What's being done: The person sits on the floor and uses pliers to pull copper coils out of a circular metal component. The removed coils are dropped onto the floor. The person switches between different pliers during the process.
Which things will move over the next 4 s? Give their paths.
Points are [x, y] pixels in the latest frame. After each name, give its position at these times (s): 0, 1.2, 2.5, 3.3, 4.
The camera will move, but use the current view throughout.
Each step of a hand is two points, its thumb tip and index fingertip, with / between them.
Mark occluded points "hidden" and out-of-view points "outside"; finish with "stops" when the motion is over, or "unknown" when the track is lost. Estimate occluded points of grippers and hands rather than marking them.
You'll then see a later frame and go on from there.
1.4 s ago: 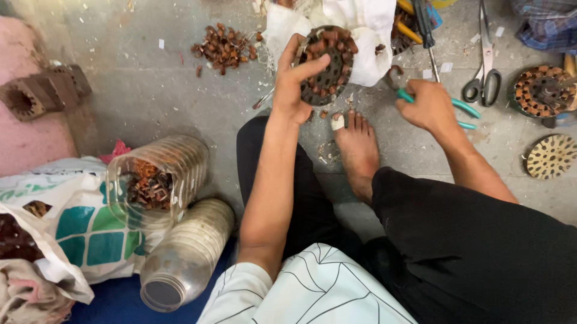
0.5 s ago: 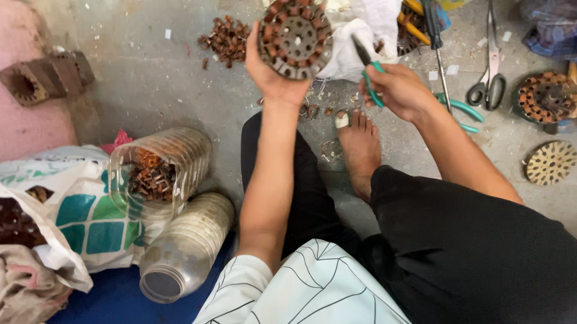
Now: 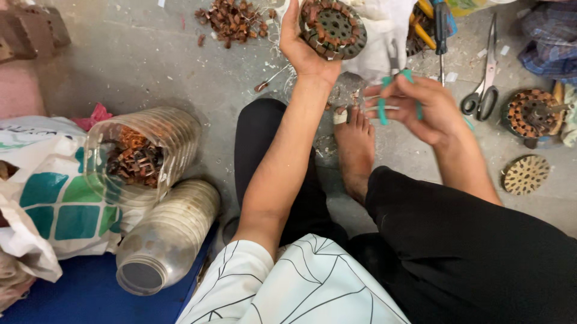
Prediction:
round metal stator with copper coils: [332, 28] [352, 34] [357, 35] [363, 26] [371, 29]
teal-handled long-nose pliers: [396, 79] [381, 70] [370, 63] [386, 85] [411, 84]
left hand: [293, 9]/outside [343, 8]/[332, 6] [329, 12]/[328, 34] [355, 24]/[357, 0] [334, 18]/outside
right hand: [401, 78]/[385, 95] [381, 80]/[371, 87] [378, 69]/[359, 76] [404, 84]/[401, 116] [409, 97]/[412, 111]

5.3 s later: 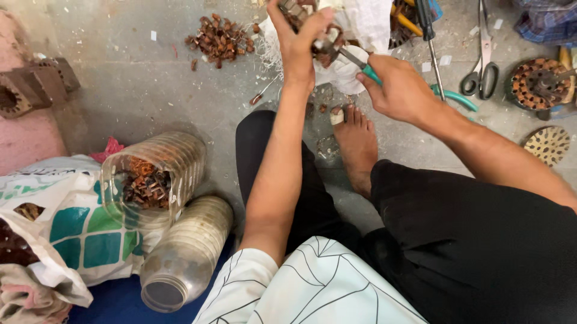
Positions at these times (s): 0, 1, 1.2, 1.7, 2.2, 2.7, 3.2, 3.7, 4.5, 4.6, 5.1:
round metal stator with copper coils: [311, 27] [321, 34] [325, 37] [290, 27] [302, 30] [309, 26] [314, 23] [321, 43] [310, 27] [312, 27] [316, 23]
teal-handled long-nose pliers: [364, 67] [366, 80] [366, 84] [398, 60] [346, 87] [366, 73] [350, 84] [433, 22] [360, 85] [358, 85] [364, 89]
left hand: [323, 17]/outside [316, 24]/[313, 10] [314, 26]/[335, 3] [254, 6]/outside [279, 10]/outside [321, 22]/outside [339, 31]/outside [291, 33]/[312, 7] [310, 19]/outside [310, 22]/outside [336, 25]/outside
right hand: [359, 77]/[371, 76] [358, 91]/[375, 93] [361, 97]/[372, 108] [402, 53]/[385, 68] [361, 86]/[356, 113] [364, 88]/[375, 83] [347, 96]/[345, 111] [445, 19]/[430, 57] [378, 85]/[363, 111] [379, 82]/[372, 109] [362, 106]/[370, 103]

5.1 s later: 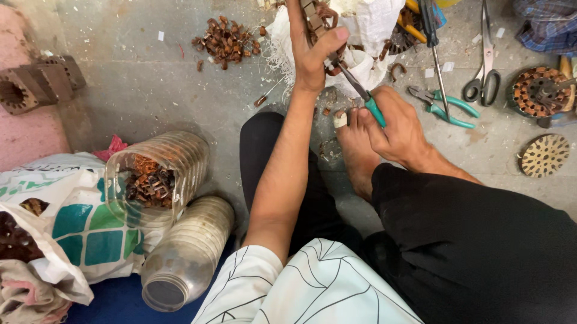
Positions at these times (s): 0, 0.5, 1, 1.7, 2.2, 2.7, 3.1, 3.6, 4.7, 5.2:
round metal stator with copper coils: [319, 31] [304, 35] [308, 42] [328, 29] [322, 36] [322, 36] [305, 31] [314, 35] [335, 37] [342, 40]
teal-handled long-nose pliers: [365, 96] [410, 71] [353, 102] [371, 90] [372, 90] [360, 91] [405, 75] [345, 96] [349, 109] [360, 106]
left hand: [339, 34]/outside [248, 27]/outside [284, 17]/[293, 8] [293, 18]/outside [309, 19]/[338, 2] [308, 19]/[330, 6] [251, 17]/outside [272, 22]/[316, 3] [299, 16]/outside [309, 30]/outside
right hand: [363, 113]/[371, 110] [425, 61]/[410, 82] [373, 103]/[355, 130] [380, 97]/[373, 113] [370, 103]/[374, 113] [356, 102]/[358, 112] [423, 66]/[396, 75] [362, 92]/[355, 119] [357, 122]/[354, 132] [372, 110]/[361, 117]

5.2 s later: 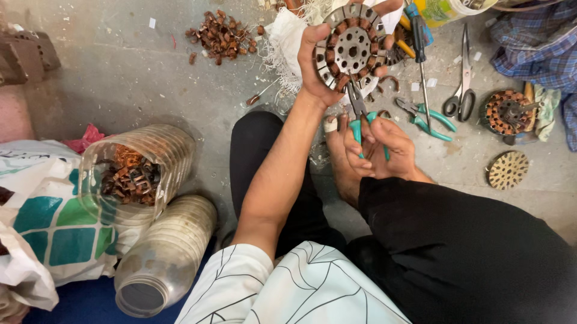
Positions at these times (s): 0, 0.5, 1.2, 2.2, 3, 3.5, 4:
round metal stator with copper coils: [352, 50] [323, 49] [315, 54] [337, 52] [248, 31] [270, 27] [310, 45]
teal-handled long-nose pliers: [362, 115] [414, 92] [426, 104] hidden [411, 99] stops
white woven sack: [338, 54] [338, 54] [338, 54] [338, 54] [333, 26] [344, 42] [357, 44]
left hand: [320, 36]/[366, 0] [280, 22]/outside [278, 27]/[320, 5] [333, 28]/[323, 19] [203, 21]/outside [226, 7]/outside [303, 8]/[322, 18]
right hand: [375, 120]/[363, 126] [418, 89]/[405, 100] [423, 103]/[442, 99] [348, 96]/[373, 50] [368, 2]/outside [322, 101]/[309, 79] [369, 102]/[370, 67]

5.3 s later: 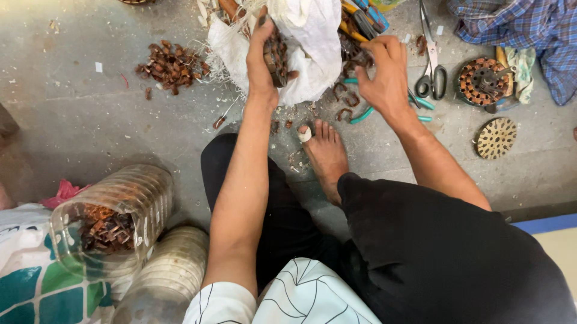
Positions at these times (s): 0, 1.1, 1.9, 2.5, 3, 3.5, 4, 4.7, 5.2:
round metal stator with copper coils: [273, 54] [289, 37] [294, 44] [242, 46] [247, 64] [251, 66] [259, 65] [280, 70] [331, 68]
teal-handled long-nose pliers: [368, 99] [368, 99] [368, 99] [368, 99] [357, 103] [376, 102] [407, 81] [362, 112] [345, 107]
teal-handled side cutters: [420, 106] [420, 106] [420, 106] [420, 106] [387, 123] [356, 139] [365, 122] stops
left hand: [268, 27]/[279, 15] [296, 33]/[287, 21] [301, 50]/[291, 33] [172, 51]/[218, 13] [197, 47]/[234, 38] [204, 53]/[241, 52] [218, 45]/[252, 47] [247, 33]/[267, 33] [263, 34]/[304, 24]
right hand: [362, 67]/[364, 45] [368, 46]/[368, 18] [377, 109]/[385, 98] [392, 117]/[405, 104] [360, 110]/[380, 112] [390, 101]/[398, 102] [408, 82]/[401, 93] [363, 115]/[370, 99] [365, 73]/[360, 67]

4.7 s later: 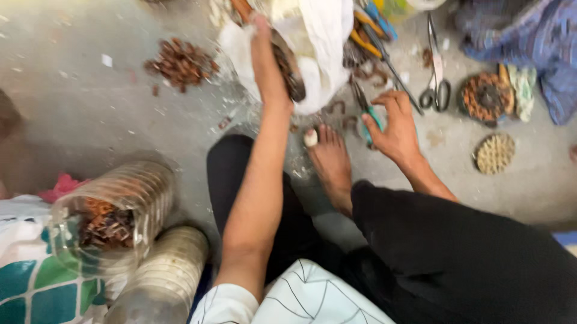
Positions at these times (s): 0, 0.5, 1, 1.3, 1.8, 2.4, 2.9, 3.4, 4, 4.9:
round metal stator with copper coils: [286, 65] [340, 66] [250, 62] [254, 61] [260, 61] [261, 61] [252, 57] [265, 63] [274, 73] [283, 80]
teal-handled long-nose pliers: [368, 112] [352, 105] stops
yellow-handled pliers: [365, 34] [365, 34] [365, 34] [346, 13] [358, 8] [544, 59] [313, 144] [300, 144] [293, 131] [297, 140]
left hand: [255, 24]/[274, 26] [273, 26]/[313, 19] [235, 39]/[257, 32] [245, 38]/[267, 35] [247, 42]/[272, 42] [252, 35]/[278, 37] [247, 33]/[274, 35] [253, 6]/[294, 51] [283, 18]/[309, 79] [304, 33]/[319, 93]
right hand: [366, 115]/[375, 100] [375, 72]/[369, 65] [345, 46]/[349, 20] [349, 36]/[352, 22] [351, 16]/[369, 18] [526, 71]/[482, 88] [356, 176]/[335, 152] [385, 129]/[313, 145] [380, 136]/[299, 141] [321, 180]/[294, 159]

